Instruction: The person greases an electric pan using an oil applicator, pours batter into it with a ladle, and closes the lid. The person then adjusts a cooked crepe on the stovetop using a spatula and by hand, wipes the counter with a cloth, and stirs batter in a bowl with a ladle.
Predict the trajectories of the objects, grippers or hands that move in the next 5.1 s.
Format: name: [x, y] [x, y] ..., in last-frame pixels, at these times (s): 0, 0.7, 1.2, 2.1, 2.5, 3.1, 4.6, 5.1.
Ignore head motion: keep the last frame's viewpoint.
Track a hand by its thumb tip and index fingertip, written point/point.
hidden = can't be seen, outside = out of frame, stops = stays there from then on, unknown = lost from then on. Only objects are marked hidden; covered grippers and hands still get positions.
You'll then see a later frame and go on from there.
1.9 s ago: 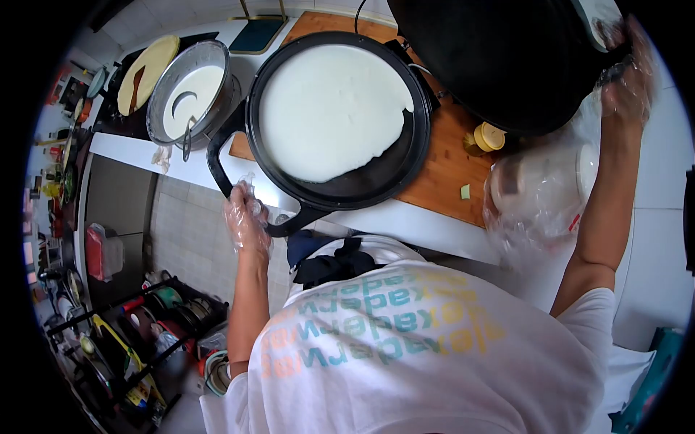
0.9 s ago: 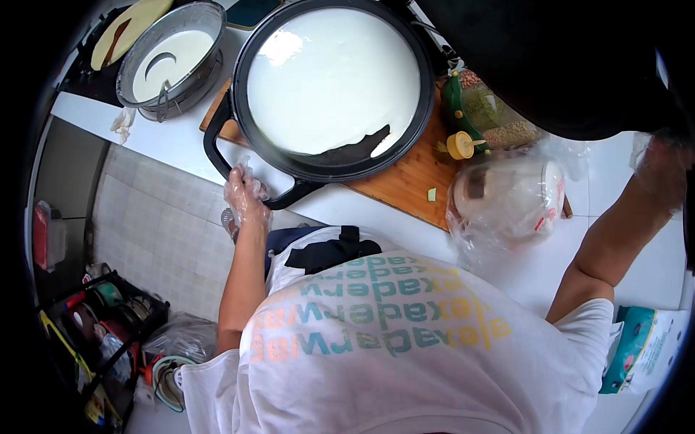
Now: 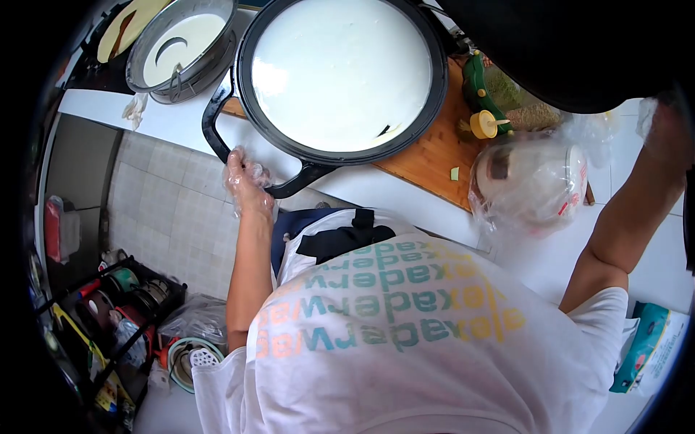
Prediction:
black electric pan with hinged lid: [341, 74] [338, 87] [387, 69] [387, 62] [386, 67] [383, 85] hidden hidden
left hand: [234, 150]/[243, 148] [169, 144]/[178, 147] [157, 110]/[165, 116] [275, 124]/[284, 126] [274, 127]/[288, 142] [242, 141]/[259, 161] unknown

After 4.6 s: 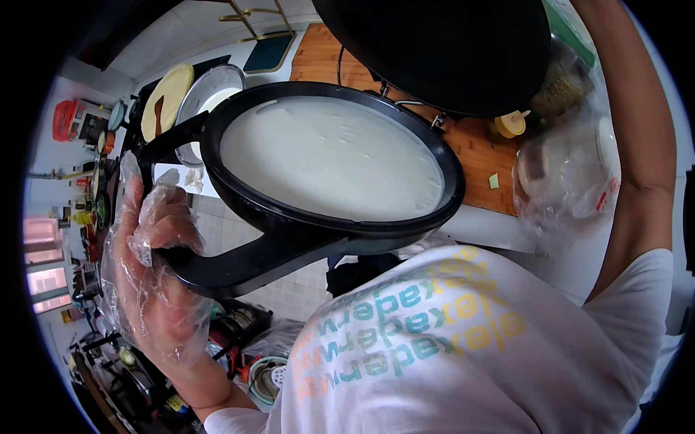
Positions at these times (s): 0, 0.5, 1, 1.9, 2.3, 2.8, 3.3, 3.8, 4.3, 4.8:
black electric pan with hinged lid: hidden hidden [308, 140] [321, 117] [320, 112] [313, 106] [340, 106] [357, 129] [357, 106] [364, 94]

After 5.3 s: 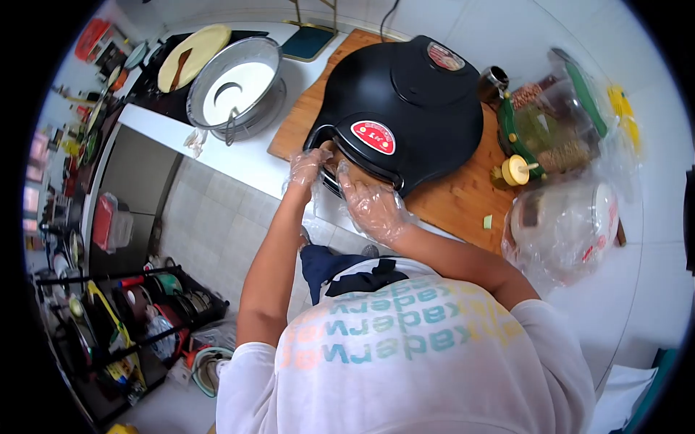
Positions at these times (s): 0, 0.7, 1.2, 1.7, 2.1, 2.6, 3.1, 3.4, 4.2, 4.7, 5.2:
black electric pan with hinged lid: [400, 114] [401, 118] [405, 116] [415, 117] stops
small green vegetable piece: [488, 222] [488, 222] [488, 222] hidden hidden hidden [164, 252] [129, 250] [112, 166] hidden hidden
crumpled white cloth: [195, 141] [195, 141] [195, 141] [195, 141] [195, 141] [195, 141] [195, 141] [195, 141] [191, 140] [173, 112] [163, 107]
left hand: [327, 151]/[327, 156] [332, 167]/[332, 167] [337, 167]/[335, 167] [283, 179]/[287, 178] [235, 266]/[239, 269] [203, 300]/[209, 300] [144, 273]/[145, 263] [131, 257]/[133, 247] [107, 169]/[110, 167] [59, 153]/[62, 145] [54, 136]/[55, 131]
right hand: [356, 199]/[350, 172] [373, 213]/[368, 196] [374, 209]/[374, 200] [466, 221]/[478, 212] [481, 219]/[489, 212] [424, 243]/[425, 241] [169, 260]/[163, 244] [127, 257]/[126, 235] [189, 150]/[188, 138] [172, 116]/[171, 109] [163, 111]/[163, 107]

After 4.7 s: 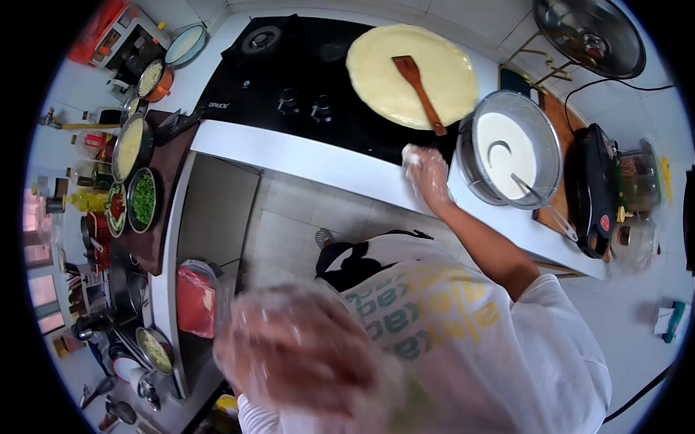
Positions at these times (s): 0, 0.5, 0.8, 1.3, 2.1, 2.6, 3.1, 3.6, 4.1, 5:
crumpled white cloth: [412, 158] [358, 139] [383, 138] stops
wooden spatula: [418, 92] [418, 92] [418, 92] [418, 92] [418, 92] [414, 78] [411, 92] [481, 65] [470, 62] [473, 61]
left hand: [291, 376]/[298, 349] [131, 304]/[132, 291] [191, 139]/[206, 120] [351, 104]/[347, 88] [362, 55]/[360, 45] [358, 54]/[351, 48] [359, 47]/[356, 41] [363, 46]/[360, 39] [412, 49]/[418, 40] [396, 50]/[400, 43]
right hand: [417, 166]/[415, 155] [366, 147]/[362, 141] [413, 175]/[412, 160] [476, 135]/[478, 121] unknown

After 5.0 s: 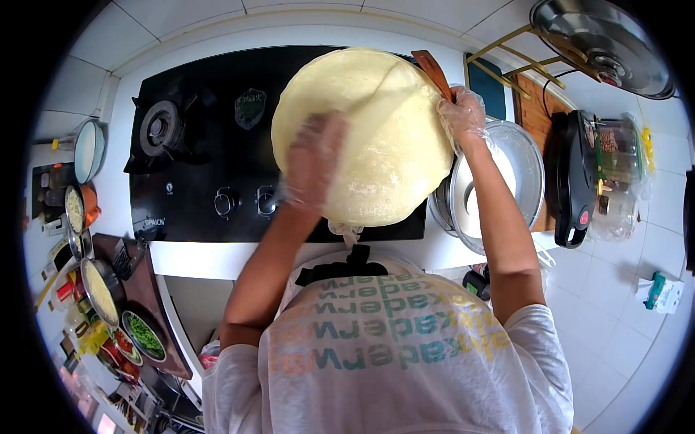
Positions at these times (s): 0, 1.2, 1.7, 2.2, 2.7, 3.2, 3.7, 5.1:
wooden spatula: [439, 79] [421, 62] [491, 54] [402, 36] [446, 90] [445, 86] [446, 89] [368, 145]
pale yellow cooked crepe: [367, 139] [391, 141] [413, 142] [365, 132] [369, 136] [372, 135] [372, 136] [387, 124]
left hand: [337, 132]/[341, 121] [381, 156]/[394, 144] [359, 162]/[372, 142] [306, 87]/[295, 83] [297, 107]/[282, 102] [297, 100]/[285, 87] [285, 104]/[277, 89] [353, 47]/[357, 42]
right hand: [442, 100]/[445, 96] [415, 87]/[418, 68] [463, 79]/[462, 67] [402, 56]/[404, 52] [445, 111]/[452, 106] [448, 111]/[454, 107] [453, 111]/[464, 105] [402, 158]/[405, 143]

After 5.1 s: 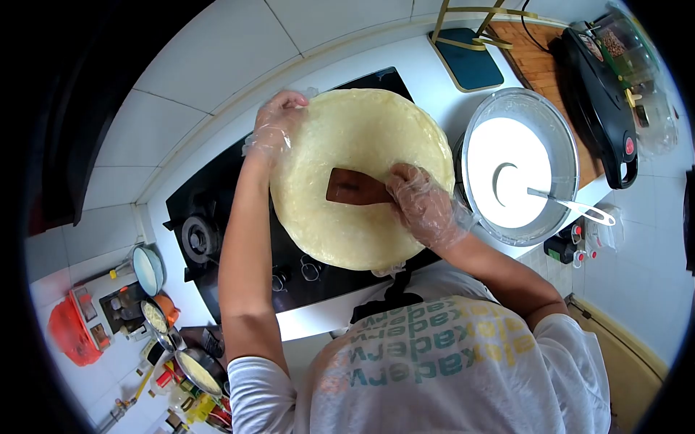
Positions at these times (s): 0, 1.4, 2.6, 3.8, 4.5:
wooden spatula: [369, 190] [548, 196] [548, 219] [541, 225] [426, 123]
pale yellow cooked crepe: [362, 179] [384, 199] [384, 197] [374, 187] [362, 193]
left hand: [303, 112]/[303, 105] [418, 253]/[423, 217] [382, 270]/[397, 243] [361, 236]/[353, 224] [293, 211]/[281, 204]
right hand: [396, 198]/[392, 184] [535, 225]/[536, 215] [537, 246]/[542, 233] [533, 253]/[538, 243] [432, 149]/[441, 133]

